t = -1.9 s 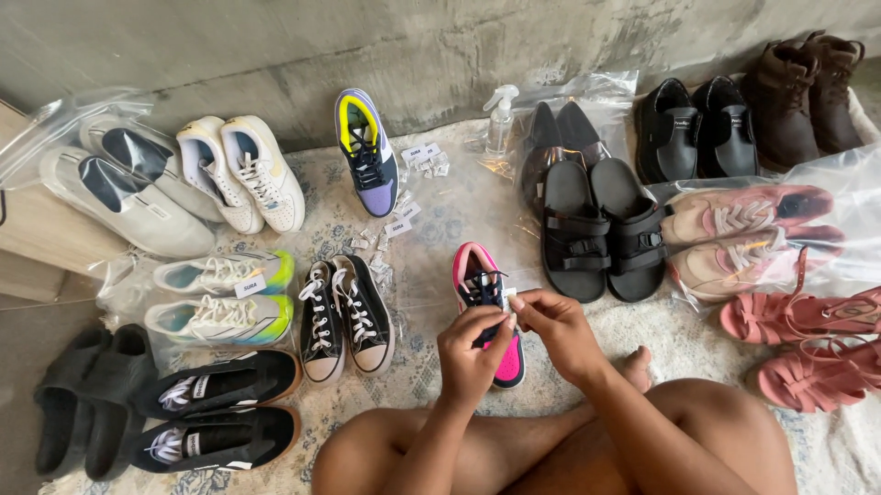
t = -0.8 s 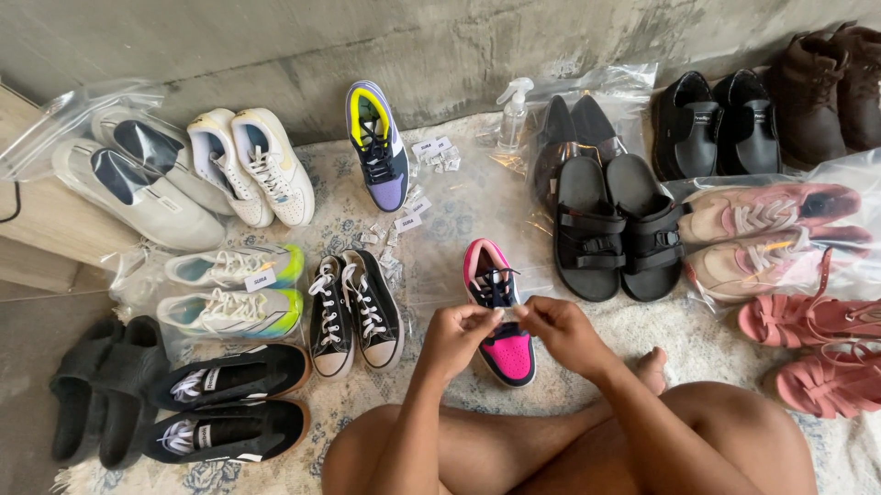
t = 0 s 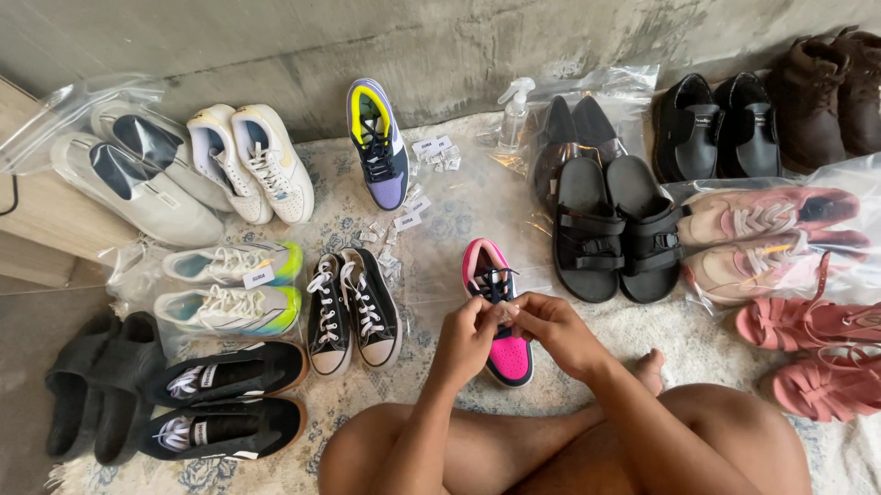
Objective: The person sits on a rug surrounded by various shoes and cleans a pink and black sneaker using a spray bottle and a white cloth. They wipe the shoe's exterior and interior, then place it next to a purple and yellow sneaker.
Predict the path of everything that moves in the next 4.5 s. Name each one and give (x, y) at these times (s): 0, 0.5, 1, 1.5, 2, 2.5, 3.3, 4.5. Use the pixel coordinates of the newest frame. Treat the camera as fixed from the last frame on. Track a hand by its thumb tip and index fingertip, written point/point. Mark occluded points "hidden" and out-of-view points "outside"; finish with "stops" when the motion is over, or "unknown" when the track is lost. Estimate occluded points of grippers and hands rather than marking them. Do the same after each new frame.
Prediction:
small white packet: (507, 311) (527, 307) (527, 280) (501, 239) (487, 244) hidden hidden hidden
left hand: (505, 306)/(502, 321) (524, 316)/(527, 321) (492, 281)/(483, 259) (505, 292)/(490, 266) (507, 300)/(492, 280) (503, 296)/(486, 275) (532, 320)/(488, 279) (507, 298)/(468, 272)
right hand: (508, 310)/(503, 317) (522, 297)/(520, 319) (522, 282)/(522, 290) (504, 250)/(503, 239) (497, 245)/(482, 237) (496, 256)/(491, 254) (513, 270)/(507, 254) (511, 312)/(504, 276)

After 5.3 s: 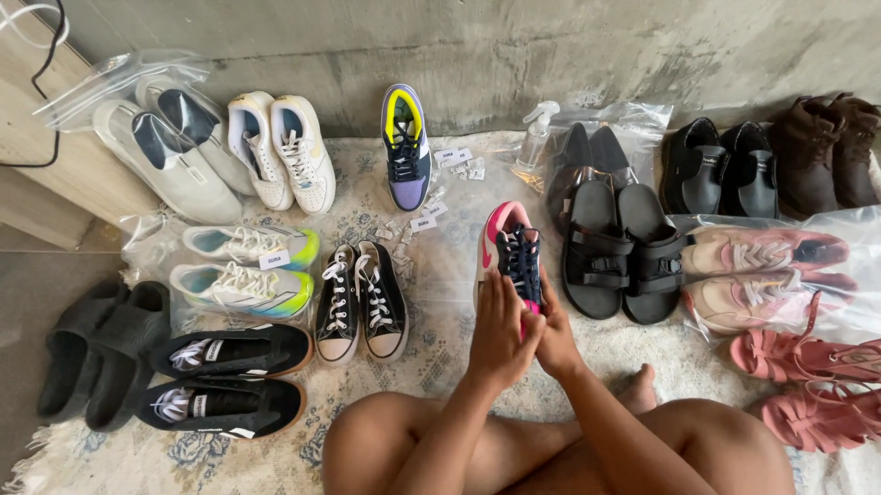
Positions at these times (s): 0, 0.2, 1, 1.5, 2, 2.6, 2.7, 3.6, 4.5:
pink and black sneaker: (512, 269) (514, 266) (485, 296) (496, 303) (483, 289) (492, 306) (496, 312) (495, 313) (492, 304)
left hand: (540, 312)/(508, 278) (549, 327)/(518, 285) (525, 303)/(433, 270) (515, 306)/(459, 262) (513, 284)/(445, 255) (502, 296)/(460, 272) (503, 297)/(466, 279) (503, 311)/(470, 294) (526, 301)/(470, 280)
right hand: (519, 305)/(539, 261) (525, 295)/(547, 256) (493, 344)/(509, 284) (523, 304)/(517, 260) (506, 322)/(510, 279) (491, 374)/(518, 305) (504, 342)/(518, 311) (509, 361)/(505, 329) (512, 326)/(538, 286)

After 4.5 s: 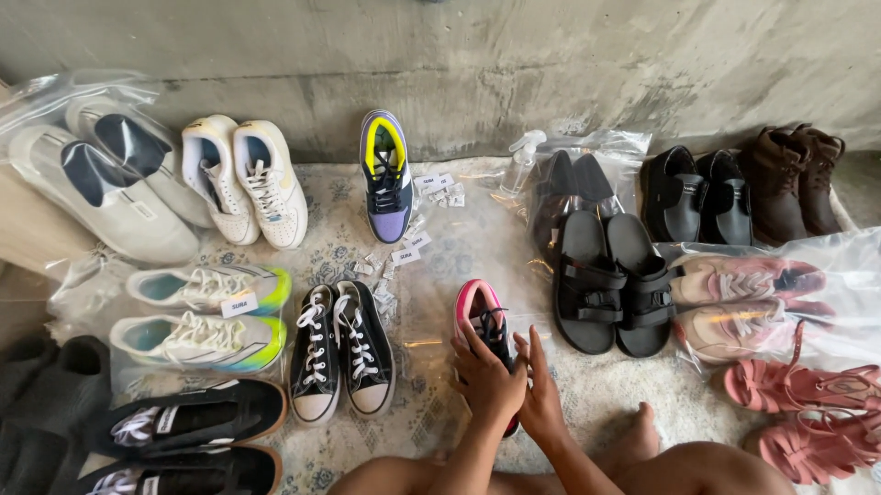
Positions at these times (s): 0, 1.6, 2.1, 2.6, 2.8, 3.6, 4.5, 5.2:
pink and black sneaker: (487, 349) (486, 337) (486, 333) (486, 330) (486, 333) (496, 345) (496, 355) (495, 353)
clear spray bottle: (519, 166) (524, 166) (528, 169) (522, 170) (532, 179) (574, 359) (592, 384) (557, 330)
left hand: (523, 346)/(462, 324) (516, 339)/(485, 317) unknown
right hand: (510, 373)/(535, 328) (516, 159)/(537, 148) (506, 161)/(526, 154) (504, 153)/(515, 166) (506, 160)/(518, 173) (560, 326)/(554, 345) (545, 340)/(547, 340) (509, 311)/(516, 300)

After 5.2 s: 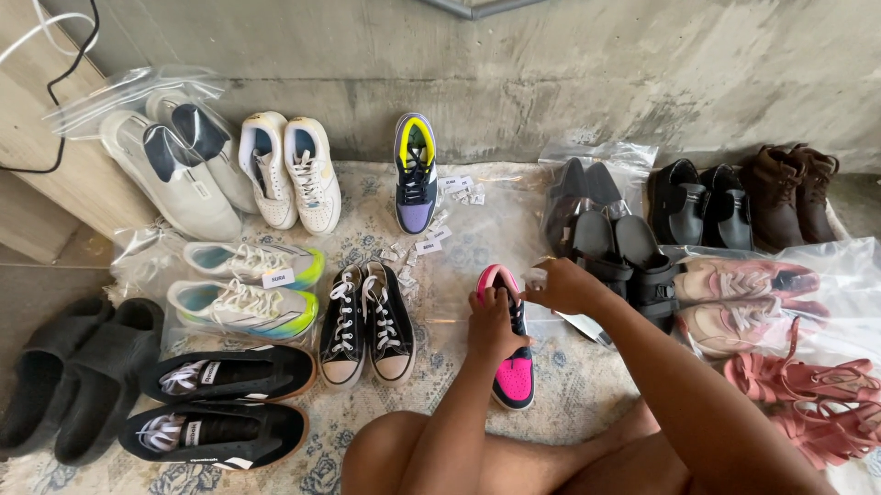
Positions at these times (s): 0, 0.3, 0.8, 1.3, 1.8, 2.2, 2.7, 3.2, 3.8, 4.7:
clear spray bottle: (567, 308) (567, 326) (597, 344) (628, 368) (584, 317) (555, 285) (583, 317) (567, 322) (556, 211) (520, 177)
left hand: (531, 344)/(503, 296) (524, 328)/(501, 293) (522, 327)/(504, 291) (523, 326)/(503, 291) (530, 342)/(505, 297) (530, 339)/(513, 297) (539, 336)/(507, 290) (539, 334)/(495, 290) (534, 327)/(502, 291) (534, 342)/(502, 302)
right hand: (523, 292)/(530, 284) (528, 302)/(529, 296) (568, 354)/(564, 348) (570, 375)/(570, 371) (540, 310)/(548, 299) (531, 299)/(536, 274) (551, 298)/(549, 289) (558, 316)/(568, 298) (553, 205)/(555, 189) (534, 161)/(521, 162)

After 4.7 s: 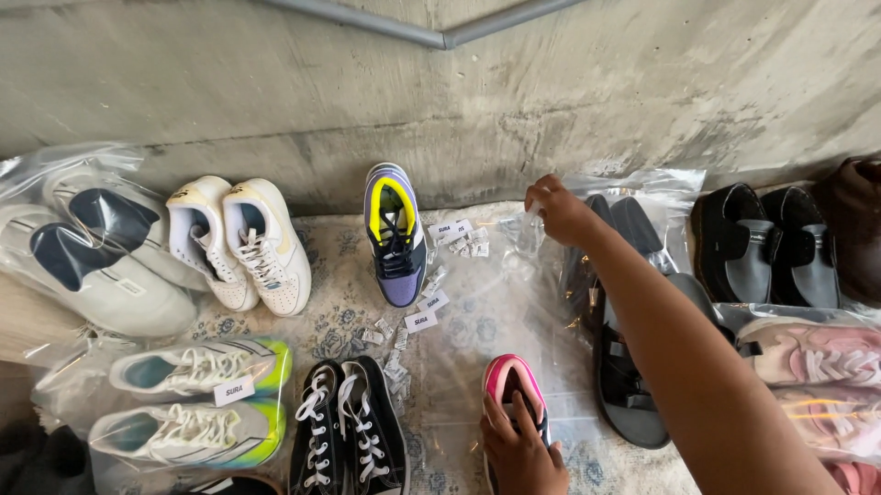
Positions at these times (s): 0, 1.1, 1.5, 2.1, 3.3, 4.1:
pink and black sneaker: (518, 429) (526, 451) (527, 464) (523, 447) (551, 484) (521, 460)
left hand: (557, 445)/(514, 396) (559, 435)/(493, 393) (546, 481)/(510, 422) outside/(490, 436) outside/(571, 486) outside/(484, 444)
right hand: (545, 211)/(528, 213) (549, 350)/(553, 315) (540, 461)/(546, 409) (538, 484)/(550, 441) outside/(566, 469) outside/(537, 448)

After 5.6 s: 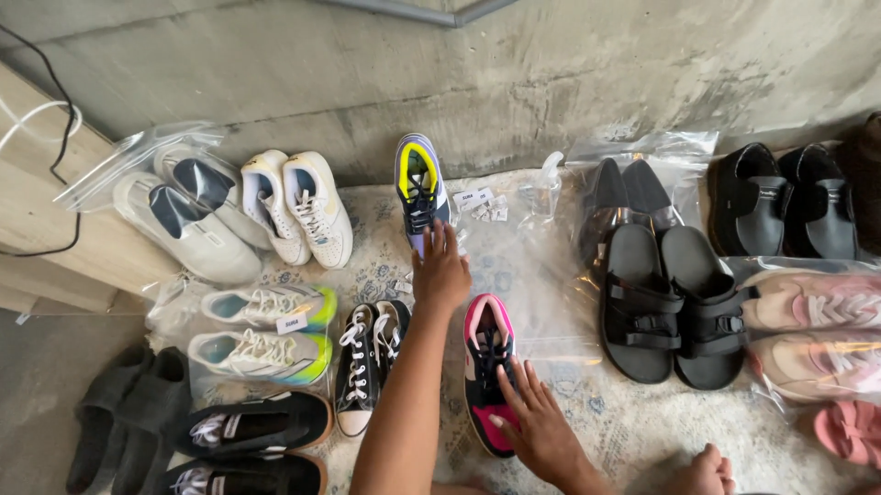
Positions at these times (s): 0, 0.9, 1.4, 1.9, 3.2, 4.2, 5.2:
purple and yellow sneaker: (423, 195) (442, 180) (568, 335) (547, 359) (542, 361) (542, 357) (546, 342)
left hand: (464, 256)/(447, 223) (450, 185)/(447, 154) (597, 323)/(580, 288) (580, 352)/(559, 327) (497, 361)/(463, 344) (534, 434)/(471, 376) (534, 402)/(492, 379)
right hand: (493, 419)/(498, 370) (483, 413)/(493, 369) (565, 409)/(610, 326) (533, 410)/(573, 339) (546, 386)/(567, 351) (526, 444)/(566, 376) (539, 413)/(567, 373)

